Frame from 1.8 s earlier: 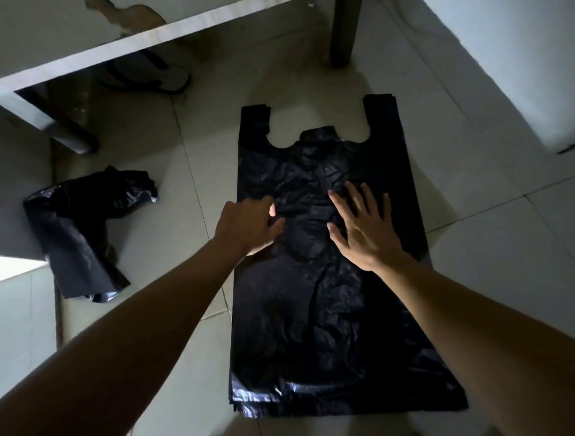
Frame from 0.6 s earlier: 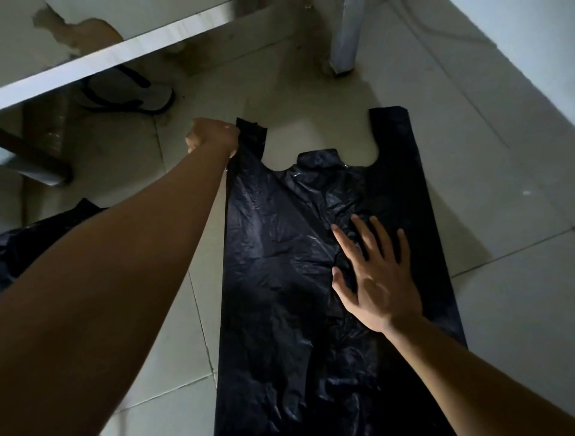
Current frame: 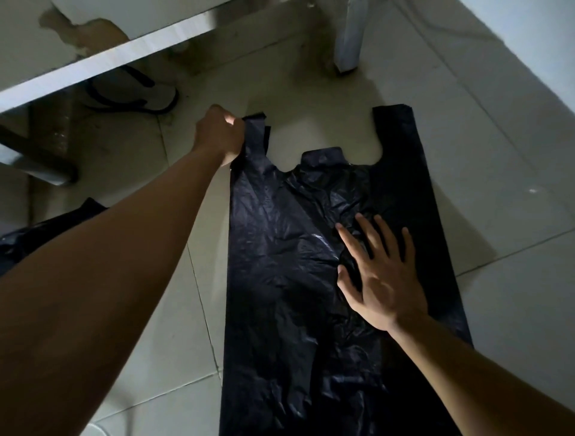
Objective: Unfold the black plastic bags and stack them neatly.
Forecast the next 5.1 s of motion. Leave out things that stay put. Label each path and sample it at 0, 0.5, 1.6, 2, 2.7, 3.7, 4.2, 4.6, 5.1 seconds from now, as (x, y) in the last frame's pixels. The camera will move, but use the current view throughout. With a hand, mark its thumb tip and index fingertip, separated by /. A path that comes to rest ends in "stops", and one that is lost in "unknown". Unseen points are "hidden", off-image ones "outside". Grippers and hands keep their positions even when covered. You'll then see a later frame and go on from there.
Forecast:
stack of black plastic bags: (332, 301) (333, 303) (319, 325) stops
single black plastic bag: (36, 236) (36, 236) (36, 236) (36, 236) (36, 236) (36, 236) (56, 266) outside outside
left hand: (237, 120)/(232, 133) (240, 114)/(228, 103) (284, 246)/(265, 208) (301, 273)/(277, 234) (315, 318)/(288, 275) (185, 284)/(166, 255) (32, 291)/(34, 291) outside outside
right hand: (342, 268)/(345, 227) (342, 269)/(344, 226) (361, 300)/(373, 253) (367, 299)/(384, 253) (376, 333)/(383, 285) (324, 303)/(319, 268) (49, 371)/(84, 323) outside unknown

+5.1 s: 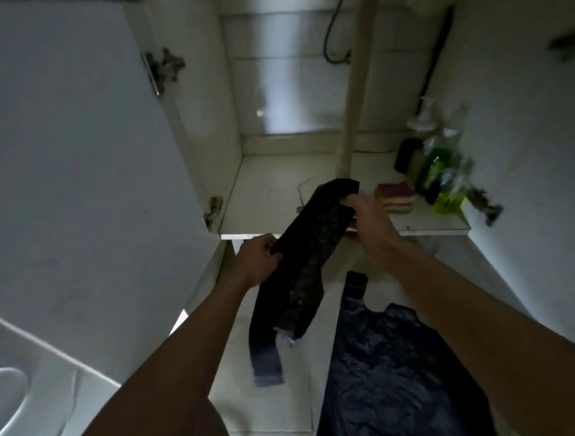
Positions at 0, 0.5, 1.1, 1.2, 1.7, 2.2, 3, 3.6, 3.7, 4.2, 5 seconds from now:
single black plastic bag: (301, 265) (377, 246) (405, 231) (403, 227) (444, 246) (510, 194) (450, 351) (424, 404) (421, 407) (414, 427) (414, 427)
left hand: (279, 256)/(278, 252) (393, 197)/(377, 178) (392, 147)/(386, 147) (385, 149)/(378, 148) (375, 175)/(368, 176) (434, 89)/(428, 92) (370, 368)/(365, 357) outside/(351, 429) outside (389, 380)/(379, 352) (381, 396)/(365, 361)
right hand: (342, 200)/(331, 198) (417, 142)/(407, 156) (473, 207)/(484, 205) (502, 212)/(511, 210) outside outside outside outside outside (455, 427)/(448, 397) (435, 428)/(446, 389)

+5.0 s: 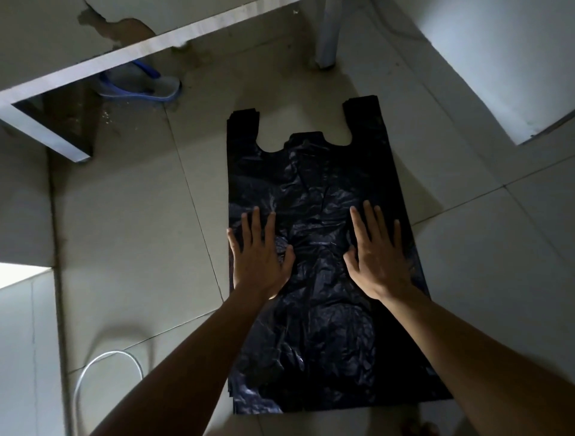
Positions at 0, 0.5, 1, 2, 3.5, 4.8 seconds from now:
stack of black plastic bags: (322, 270) (322, 270) (322, 270) (322, 270) (321, 262) (321, 248)
left hand: (290, 245)/(269, 215) (269, 159)/(243, 140) (294, 192)/(266, 167) (286, 193)/(263, 167) (306, 417)/(308, 338) (305, 372)/(305, 322)
right hand: (351, 250)/(358, 209) (353, 249)/(359, 212) (348, 153)/(357, 127) (346, 243)/(359, 209) (363, 358)/(353, 318) (358, 346)/(370, 332)

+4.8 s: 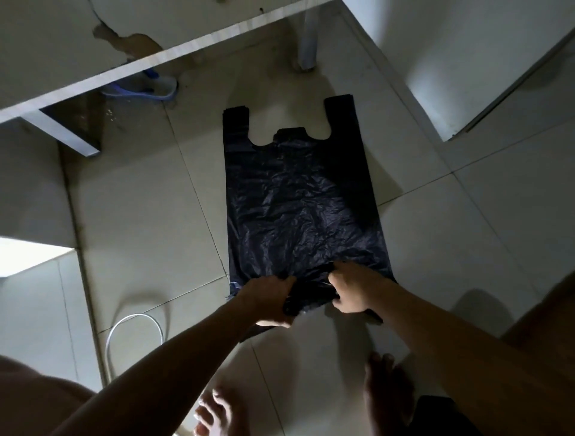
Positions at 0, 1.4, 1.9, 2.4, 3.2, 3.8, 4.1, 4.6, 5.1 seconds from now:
stack of black plastic bags: (304, 225) (302, 227) (311, 255) (313, 229) (309, 196) (303, 198) stops
left hand: (292, 319)/(292, 284) (266, 305)/(262, 296) (248, 267)/(242, 251) (233, 196)/(232, 184) (286, 183)/(278, 160) (289, 214)/(274, 188) (290, 214)/(274, 188) (307, 209)/(293, 183) (304, 209)/(293, 184)
right hand: (333, 298)/(341, 287) (346, 292)/(348, 257) (365, 265)/(360, 225) (374, 208)/(370, 169) (339, 190)/(338, 165) (351, 220)/(385, 223) (351, 233)/(371, 239) (356, 225)/(358, 215) (353, 202)/(352, 202)

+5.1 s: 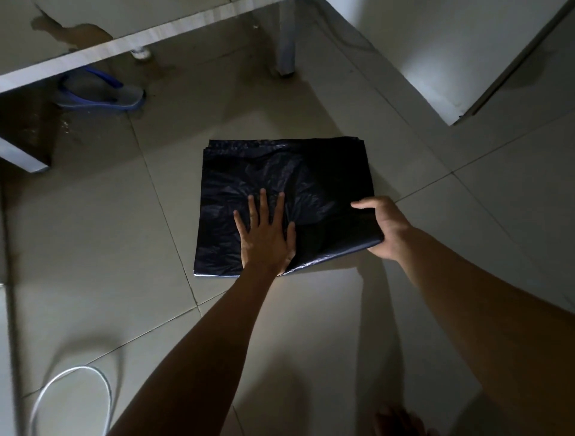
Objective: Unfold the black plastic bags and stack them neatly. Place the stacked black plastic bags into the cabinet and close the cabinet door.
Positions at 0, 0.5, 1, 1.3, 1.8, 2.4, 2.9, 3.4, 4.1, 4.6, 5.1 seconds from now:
stack of black plastic bags: (287, 205) (266, 205) (210, 209) (187, 209) (215, 205) (201, 178) hidden hidden outside hidden hidden
left hand: (291, 221)/(276, 193) (291, 222)/(276, 194) (223, 217)/(229, 201) (184, 224)/(193, 224) (219, 250)/(195, 232) (204, 205)/(216, 246) outside outside outside outside unknown
right hand: (347, 208)/(346, 208) (325, 186)/(319, 181) (234, 183)/(246, 167) (211, 196)/(216, 195) (264, 216)/(283, 192) (241, 199)/(247, 198) outside outside outside outside unknown

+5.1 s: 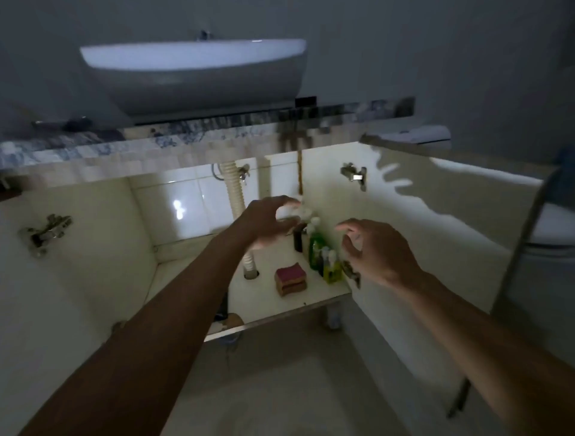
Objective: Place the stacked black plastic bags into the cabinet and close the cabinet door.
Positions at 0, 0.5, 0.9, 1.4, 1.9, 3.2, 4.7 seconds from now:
right wooden cabinet door: (445, 261) (445, 261) (451, 277) (373, 294) (302, 241) (284, 237) (284, 237)
left wooden cabinet door: (36, 315) (36, 315) (36, 315) (36, 315) (36, 315) outside (149, 300)
left hand: (299, 217)/(299, 201) (514, 161)/(518, 129) (542, 194)/(536, 158) (403, 209)/(399, 174) (248, 211)/(243, 169) (17, 233)/outside (171, 221)/(151, 180)
right hand: (342, 239)/(336, 227) (519, 237)/(552, 212) (495, 256)/(497, 244) (354, 292)/(380, 241) (260, 259)/(266, 219) (71, 355)/(49, 322) (205, 271)/(219, 249)

